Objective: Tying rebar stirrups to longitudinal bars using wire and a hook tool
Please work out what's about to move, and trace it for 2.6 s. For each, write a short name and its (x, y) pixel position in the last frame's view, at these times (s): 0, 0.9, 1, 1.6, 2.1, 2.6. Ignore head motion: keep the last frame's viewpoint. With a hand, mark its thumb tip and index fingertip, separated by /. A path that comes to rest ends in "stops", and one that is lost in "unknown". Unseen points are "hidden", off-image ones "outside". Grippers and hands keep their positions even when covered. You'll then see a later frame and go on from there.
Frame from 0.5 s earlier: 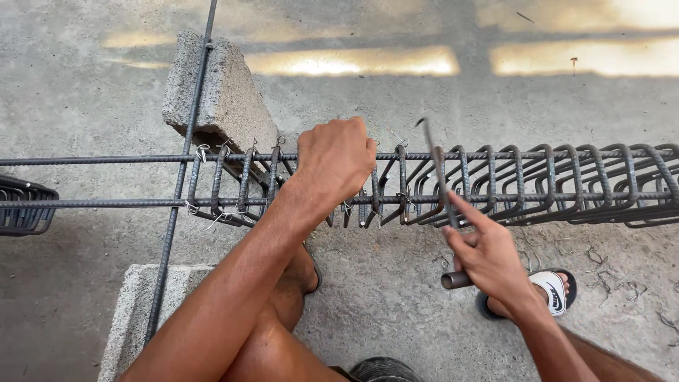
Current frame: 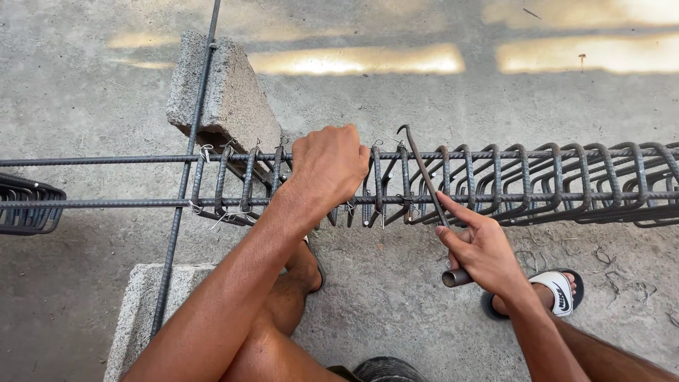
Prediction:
metal rebar tying hook tool: (437, 204) (441, 210) (447, 211) (438, 210) (411, 225) (412, 223)
left hand: (361, 154)/(345, 158) (360, 154)/(347, 165) (359, 155)/(346, 172) (332, 150)/(319, 165) stops
right hand: (441, 236)/(434, 196) (441, 242)/(443, 202) (443, 243)/(450, 204) (435, 244)/(441, 204) (404, 262)/(417, 219) (405, 259)/(419, 216)

